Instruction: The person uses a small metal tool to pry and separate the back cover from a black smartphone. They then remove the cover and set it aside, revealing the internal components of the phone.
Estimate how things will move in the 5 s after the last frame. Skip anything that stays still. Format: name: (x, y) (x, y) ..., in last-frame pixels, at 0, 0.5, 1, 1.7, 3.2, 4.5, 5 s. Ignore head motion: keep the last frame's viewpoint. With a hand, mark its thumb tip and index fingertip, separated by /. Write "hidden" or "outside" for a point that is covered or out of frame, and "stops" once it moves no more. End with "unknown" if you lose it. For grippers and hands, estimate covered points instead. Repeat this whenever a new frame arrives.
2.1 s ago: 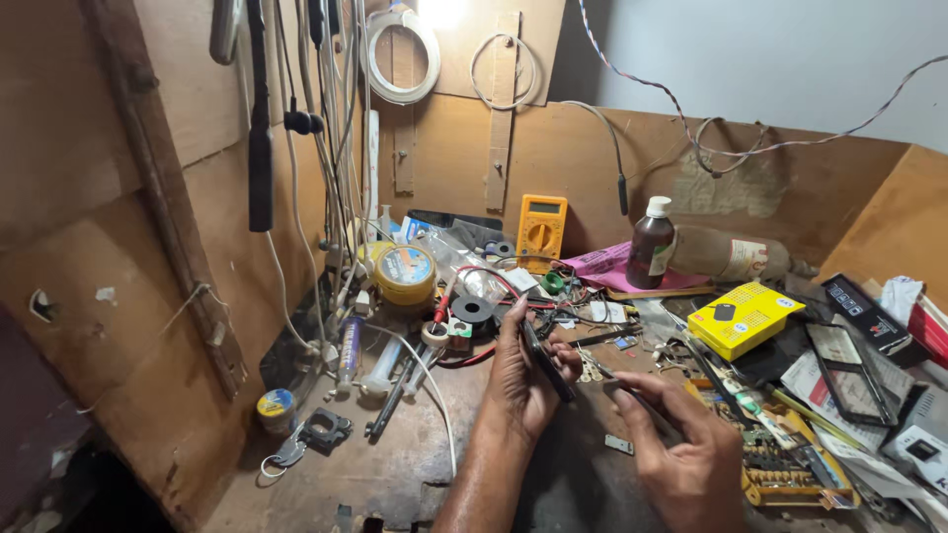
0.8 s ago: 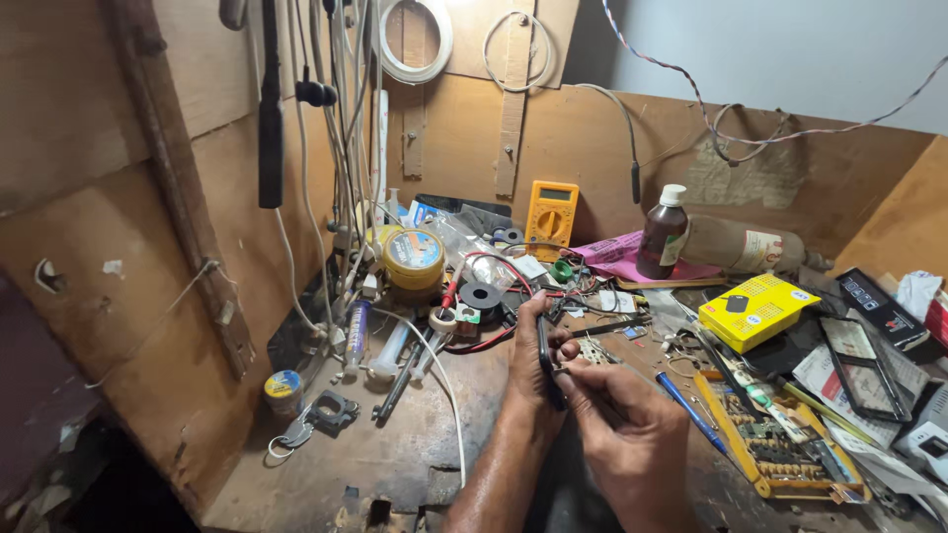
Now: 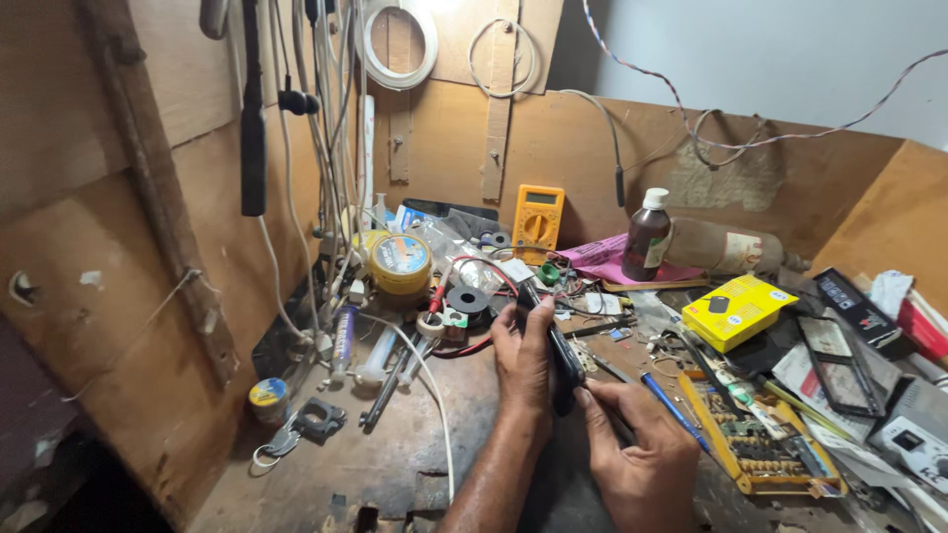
black smartphone body: (554, 343) (573, 353) (587, 367) (605, 356) (618, 358) (626, 371) (628, 378)
dark phone back cover: (560, 345) (576, 353) (590, 367) (608, 356) (621, 358) (631, 371) (633, 378)
long thin metal tool: (612, 416) (644, 394) hidden hidden hidden hidden hidden
left hand: (542, 297)/(516, 297) (533, 300)/(552, 305) (521, 303)/(568, 309) (606, 353)/(582, 301) (612, 357)/(574, 306) (622, 382)/(592, 311) (620, 383)/(595, 319)
right hand: (583, 397)/(595, 388) (655, 402)/(671, 405) (581, 409)/(629, 358) (623, 397)/(622, 371) (640, 398)/(634, 362) (638, 402)/(633, 370) (646, 403)/(636, 374)

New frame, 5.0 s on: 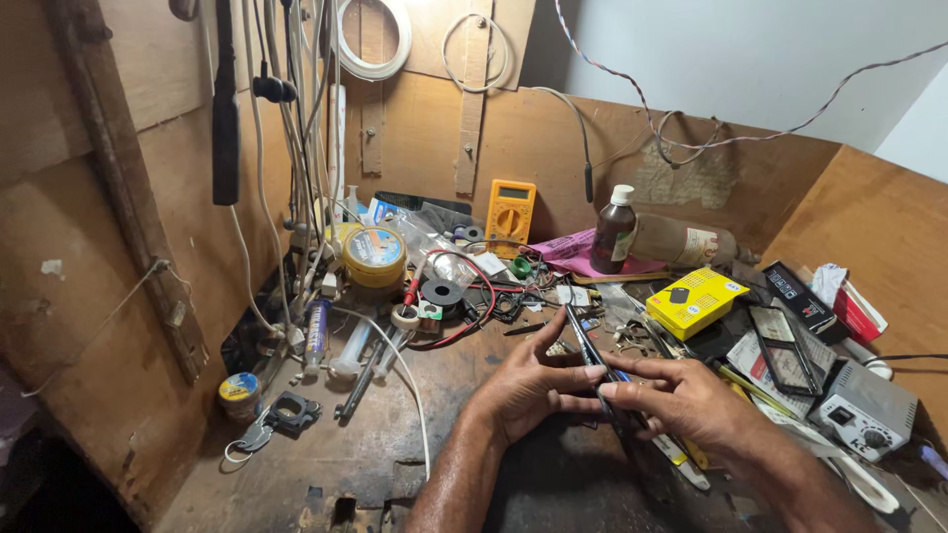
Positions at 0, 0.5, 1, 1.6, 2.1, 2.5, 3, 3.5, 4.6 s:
black smartphone body: (595, 367) (592, 365) (595, 371) (595, 371) (587, 379) (576, 381) (562, 381) (561, 380) (532, 358)
dark phone back cover: (600, 367) (596, 365) (601, 370) (619, 364) (619, 370) (643, 361) (664, 360) (680, 377) (686, 387)
left hand: (588, 372)/(564, 311) (588, 353)/(564, 307) (590, 358)/(575, 314) (594, 367)/(584, 311) (581, 362)/(588, 330) (571, 344)/(583, 341) (575, 350)/(579, 340) (569, 348)/(576, 335) (529, 316)/(522, 302)
right hand: (612, 391)/(602, 363) (603, 390)/(597, 352) (605, 385)/(595, 346) (630, 369)/(610, 343) (622, 379)/(608, 357) (651, 388)/(647, 362) (654, 407)/(689, 361) (668, 420)/(707, 365) (594, 420)/(602, 399)

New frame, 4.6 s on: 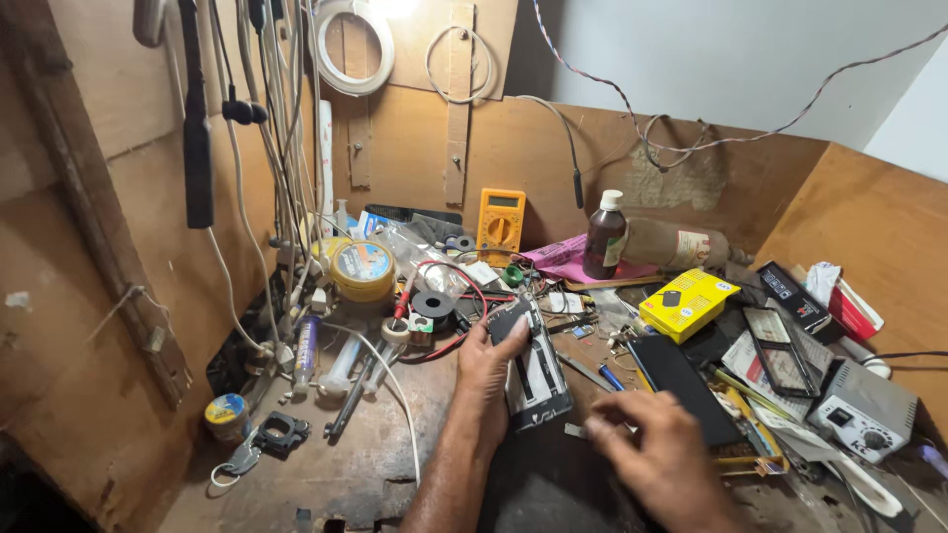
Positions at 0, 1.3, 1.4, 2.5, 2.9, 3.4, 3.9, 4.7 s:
black smartphone body: (529, 366) (586, 322) (592, 332) (491, 319) (494, 317) (499, 314) (507, 317) (515, 324)
small flat metal pry piece: (576, 431) hidden hidden (546, 333) (539, 332) (536, 336) (543, 343) (539, 354)
left hand: (524, 324)/(517, 310) (472, 300)/(542, 316) (501, 302)/(578, 336) (503, 314)/(508, 312) (501, 315)/(512, 309) (510, 320)/(514, 310) (526, 328)/(518, 302) (506, 323)/(528, 320)
right hand: (593, 427)/(601, 406) (615, 334)/(619, 316) (639, 340)/(634, 318) (561, 336)/(559, 324) (555, 333)/(554, 326) (545, 338)/(547, 328) (551, 348)/(553, 338) (551, 359)/(554, 341)

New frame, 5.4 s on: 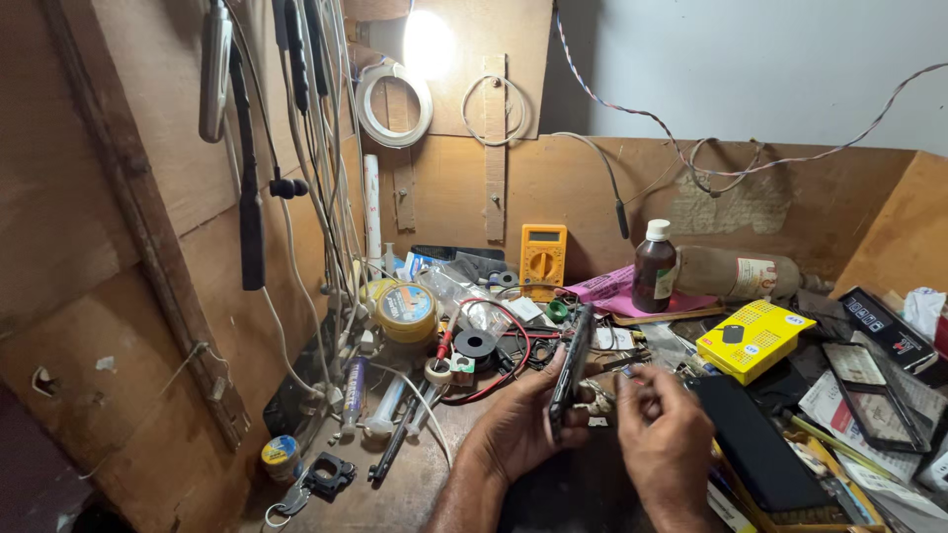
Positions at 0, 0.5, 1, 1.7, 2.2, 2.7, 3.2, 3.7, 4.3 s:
black smartphone body: (570, 373) (613, 395) (605, 389) (606, 391) (603, 407) (597, 417) (588, 427) (576, 407) (554, 403)
small flat metal pry piece: (625, 373) hidden hidden hidden hidden hidden (597, 386) (599, 402) (601, 420)
left hand: (555, 349)/(582, 369) (542, 350)/(598, 373) (560, 353)/(565, 348) (570, 360)/(574, 352) (567, 362)/(571, 347) (566, 364)/(565, 355) (577, 377)/(572, 358) (555, 362)/(548, 337) (547, 352)/(546, 338)
right hand: (620, 379)/(631, 370) (652, 365)/(667, 359) (641, 370)/(653, 371) (608, 388)/(615, 374) (616, 386)/(624, 382) (628, 383)/(604, 379) (609, 391)/(597, 392) (640, 378)/(618, 381) (605, 424)/(624, 416)

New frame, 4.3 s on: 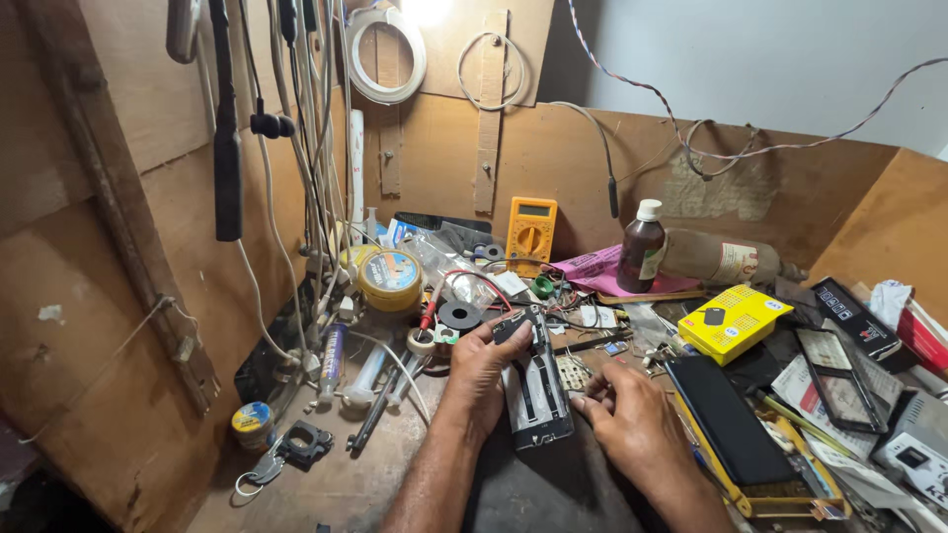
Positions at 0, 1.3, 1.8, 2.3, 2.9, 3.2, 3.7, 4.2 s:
black smartphone body: (532, 379) (542, 388) (545, 395) (543, 400) (544, 401) (544, 405) (539, 404) (537, 395)
small flat metal pry piece: (576, 397) (573, 344) (580, 357) (580, 364) (581, 366) (582, 372) (579, 368) (597, 367)
left hand: (527, 328)/(527, 315) (546, 339)/(548, 324) (557, 347)/(554, 333) (562, 351)/(557, 336) (562, 351)/(557, 340) (564, 354)/(560, 341) (557, 354)/(555, 342) (545, 344)/(549, 336)
right hand: (580, 401)/(598, 393) (584, 343)/(580, 338) (586, 355)/(584, 349) (584, 361)/(586, 363) (588, 365)/(587, 369) (592, 366)/(592, 370) (583, 362)/(586, 370) (602, 376)/(594, 363)

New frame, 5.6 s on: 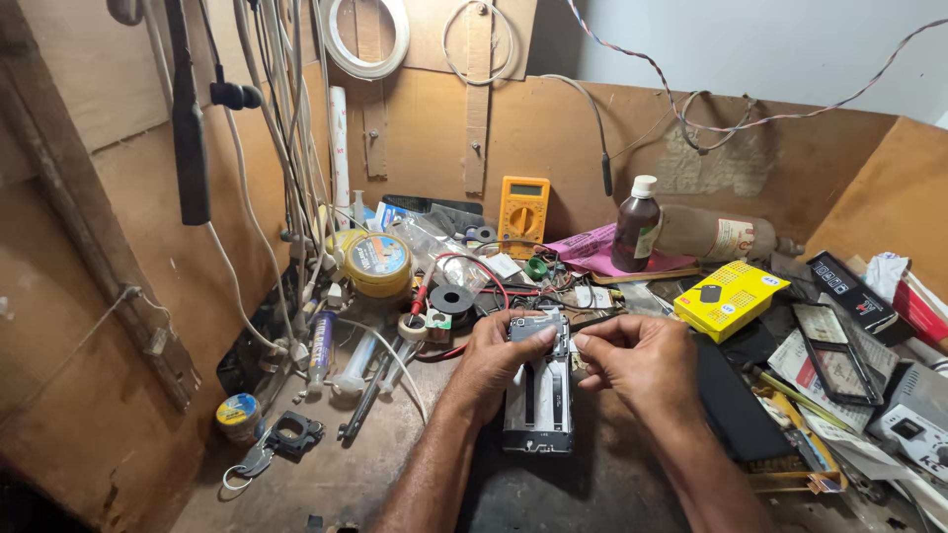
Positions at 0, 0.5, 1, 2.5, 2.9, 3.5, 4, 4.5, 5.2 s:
small flat metal pry piece: (573, 342) (568, 336) (565, 376) (565, 385) (573, 374) (575, 368) (575, 372) (579, 374) (665, 350)
left hand: (553, 332)/(548, 319) (543, 320)/(550, 313) (534, 317)/(541, 330) (516, 301)/(534, 302) (521, 301)/(532, 305) (546, 321)/(535, 299) (543, 327)/(533, 304) (533, 328)/(536, 308) (551, 342)/(544, 315)
right hand: (579, 338)/(580, 339) (579, 336)/(577, 331) (578, 377)/(579, 373) (572, 386)/(580, 377) (583, 379)/(586, 368) (584, 376)/(584, 372) (580, 382)/(584, 374) (587, 386)/(594, 373) (669, 372)/(674, 362)

